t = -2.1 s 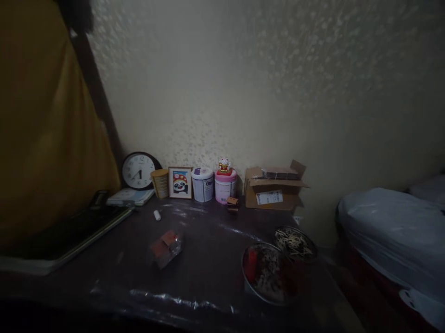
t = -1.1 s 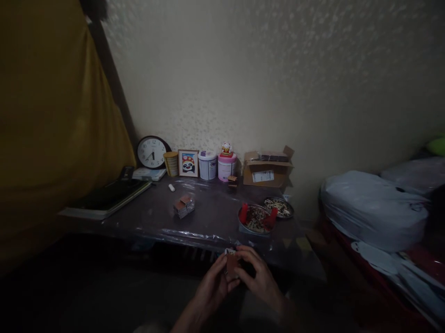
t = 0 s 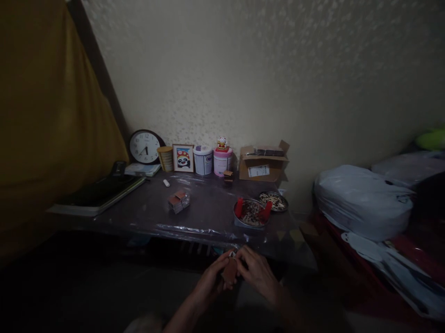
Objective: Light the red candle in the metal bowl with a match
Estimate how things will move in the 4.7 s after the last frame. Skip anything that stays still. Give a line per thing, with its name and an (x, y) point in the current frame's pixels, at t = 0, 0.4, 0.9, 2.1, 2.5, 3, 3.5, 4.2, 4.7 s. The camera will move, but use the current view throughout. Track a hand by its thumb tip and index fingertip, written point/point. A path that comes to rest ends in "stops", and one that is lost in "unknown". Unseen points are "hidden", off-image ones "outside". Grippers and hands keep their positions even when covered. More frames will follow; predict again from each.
small reddish-brown matchbox: (230, 269) (230, 271) (229, 268) (223, 262) (222, 260) (224, 257) (228, 251) stops
left hand: (229, 257)/(234, 250) (230, 259)/(233, 250) (226, 256)/(230, 249) (221, 252)/(225, 242) (221, 254)/(225, 242) (220, 250)/(224, 239) (227, 262)/(227, 237) (229, 263)/(229, 240) (230, 262)/(229, 240)
right hand: (240, 259)/(237, 263) (240, 261)/(238, 265) (240, 256)/(237, 262) (234, 255)/(233, 249) (227, 271)/(228, 246) (229, 267)/(229, 244) (234, 259)/(234, 241) (235, 257)/(233, 243) (235, 257)/(234, 246)

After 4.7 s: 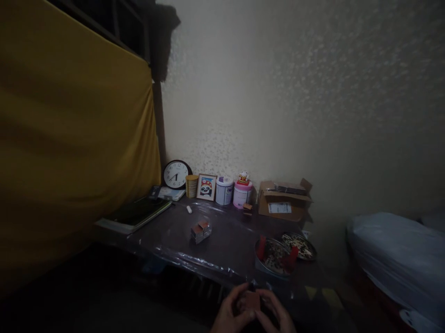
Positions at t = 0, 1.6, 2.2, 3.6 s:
small reddish-brown matchbox: (252, 301) (250, 315) (252, 316) (213, 312)
wooden matchstick: hidden hidden (267, 313) (285, 279)
left hand: (252, 316)/(250, 286) (243, 321)/(242, 310) (243, 313)/(242, 304) (209, 316)/(208, 305)

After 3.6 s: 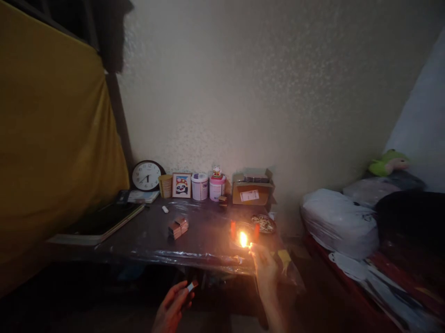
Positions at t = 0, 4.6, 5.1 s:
wooden matchstick: (248, 247) (278, 230) hidden
right hand: (255, 250)/(251, 249) (280, 229)/(282, 231) unknown

